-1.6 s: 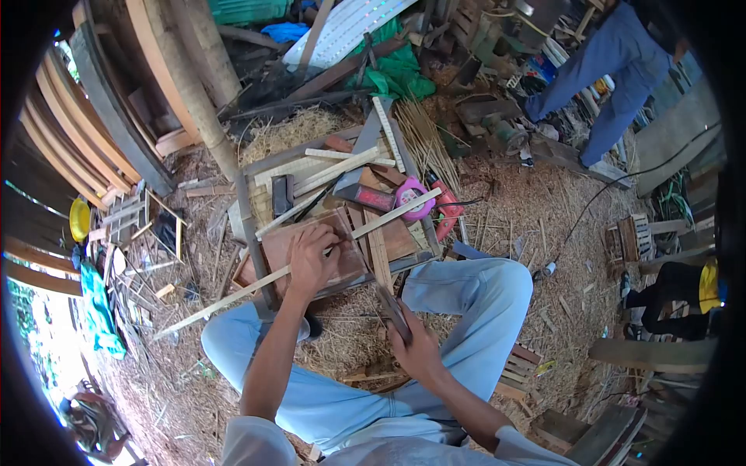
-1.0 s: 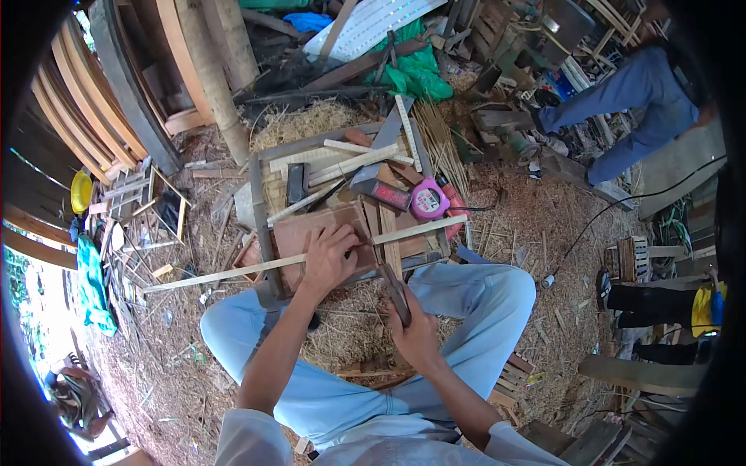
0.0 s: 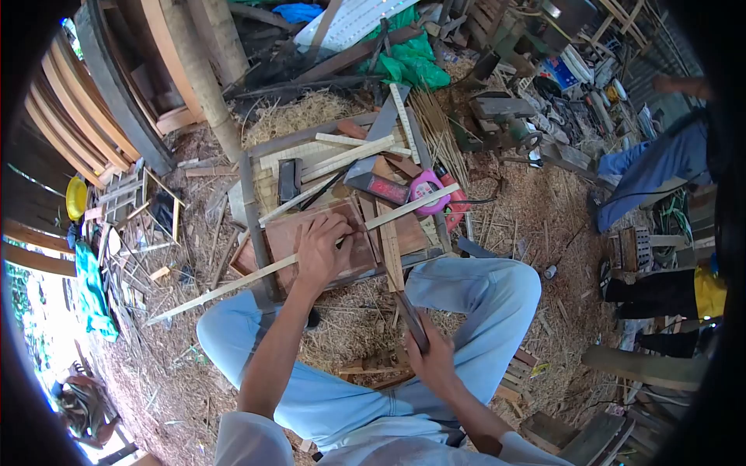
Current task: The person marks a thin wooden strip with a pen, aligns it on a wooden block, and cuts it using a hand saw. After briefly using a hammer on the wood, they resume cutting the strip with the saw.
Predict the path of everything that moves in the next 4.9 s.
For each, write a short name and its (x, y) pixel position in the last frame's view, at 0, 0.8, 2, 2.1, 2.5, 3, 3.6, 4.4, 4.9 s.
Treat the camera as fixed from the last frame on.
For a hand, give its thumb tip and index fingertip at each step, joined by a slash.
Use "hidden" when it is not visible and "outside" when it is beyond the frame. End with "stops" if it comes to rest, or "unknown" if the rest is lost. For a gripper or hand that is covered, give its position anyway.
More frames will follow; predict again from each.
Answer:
hand saw: (388, 277) (382, 259) (391, 280) (396, 295) (380, 261) (374, 244) (375, 248) (396, 293) (401, 301)
right hand: (408, 330)/(417, 306) (401, 309)/(410, 283) (403, 333)/(416, 305) (409, 344)/(422, 315) (392, 312)/(404, 286) (384, 292)/(395, 266) (387, 295)/(400, 269) (407, 339)/(418, 317) (411, 345)/(422, 319)

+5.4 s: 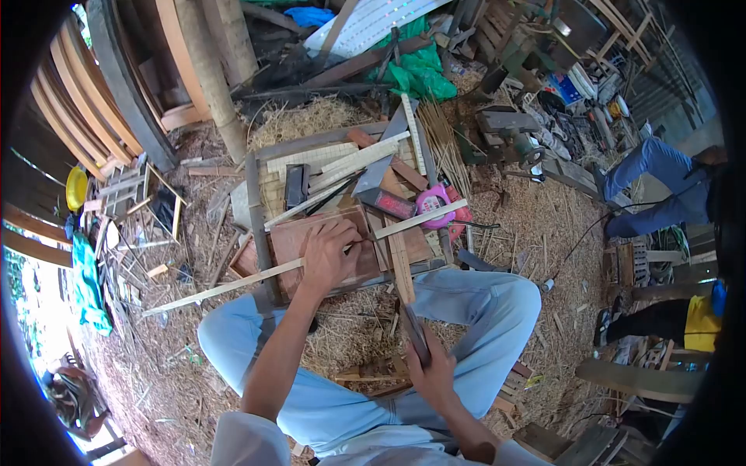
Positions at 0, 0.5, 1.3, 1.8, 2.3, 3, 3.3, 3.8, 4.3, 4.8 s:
hand saw: (399, 296) (385, 269) (393, 292) (399, 305) (404, 312) (399, 300) (407, 307) (411, 303) (407, 262) (420, 246)
long thin wooden strip: (305, 261) (307, 260) (309, 261) (311, 260) (317, 259) (312, 255) (309, 257) (319, 249) (284, 250) (307, 240)
left hand: (358, 244)/(355, 239) (358, 245)/(354, 241) (360, 246)/(357, 243) (362, 249)/(358, 246) (358, 246)/(356, 241) (354, 238)/(353, 231) (361, 243)/(357, 238) (358, 237)/(357, 223) (337, 219)/(337, 212) (354, 229)/(345, 215)
right hand: (409, 343)/(420, 318) (400, 316)/(412, 294) (401, 337)/(414, 314) (409, 357)/(423, 334) (407, 359)/(421, 334) (411, 352)/(425, 328) (418, 359)/(434, 331) (423, 357)/(439, 327) (431, 344)/(441, 313) (433, 319)/(442, 296)

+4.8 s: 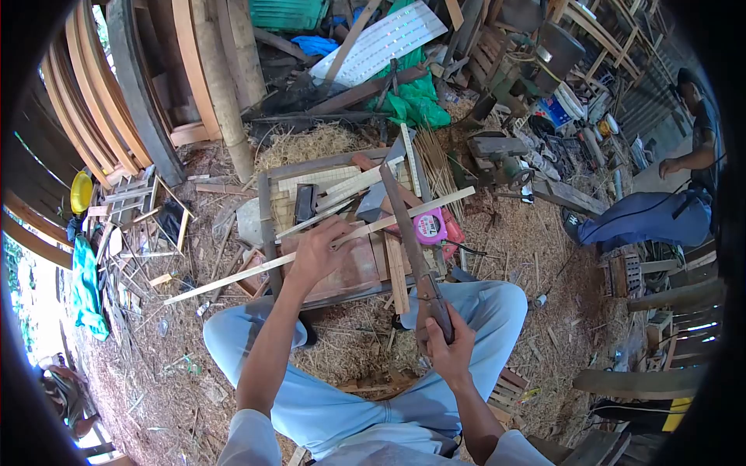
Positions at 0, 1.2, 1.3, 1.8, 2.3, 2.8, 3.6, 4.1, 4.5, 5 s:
hand saw: (415, 254) (416, 276) (416, 276) (387, 268) (387, 264) (392, 287) (389, 284) (393, 287) (402, 307) (393, 295)
long thin wooden strip: (316, 248) (312, 261) (313, 265) (318, 265) (327, 264) (317, 272) (325, 272) (324, 272) (317, 272) (312, 273)
left hand: (357, 239)/(349, 227) (362, 254)/(360, 241) (362, 255)/(360, 244) (358, 258)/(363, 250) (356, 258)/(363, 249) (364, 260)/(364, 249) (364, 264)/(361, 259) (366, 260)/(360, 256) stops
right hand: (427, 317)/(435, 299) (423, 325)/(432, 308) (423, 324)/(432, 306) (401, 306)/(412, 284) (402, 314)/(413, 287) (398, 332)/(410, 309) (398, 329)/(411, 305) (405, 330)/(415, 308) (410, 349)/(421, 323) (404, 341)/(415, 320)

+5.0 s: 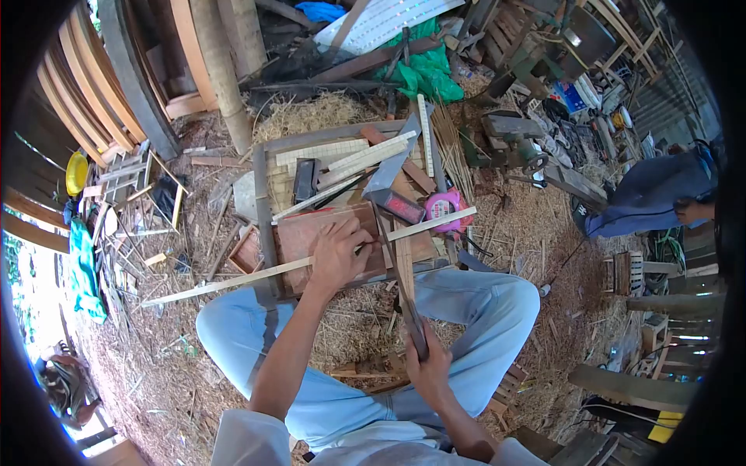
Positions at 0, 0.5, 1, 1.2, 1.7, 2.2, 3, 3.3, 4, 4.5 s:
hand saw: (400, 287) (399, 238) (388, 239) (394, 261) (411, 252) (396, 261) (390, 253) (387, 245) (405, 291) (405, 299)
long thin wooden strip: (311, 260) (314, 259) (308, 260) (307, 259) (309, 257) (311, 255) (330, 249) stops
right hand: (409, 337)/(422, 315) (405, 283)/(416, 261) (397, 285)/(407, 263) (401, 311)/(414, 285) (422, 315)/(434, 288) (409, 314)/(420, 290) (402, 309)/(417, 280) (396, 289)/(408, 262) (415, 339)/(433, 310) (412, 342)/(427, 312)

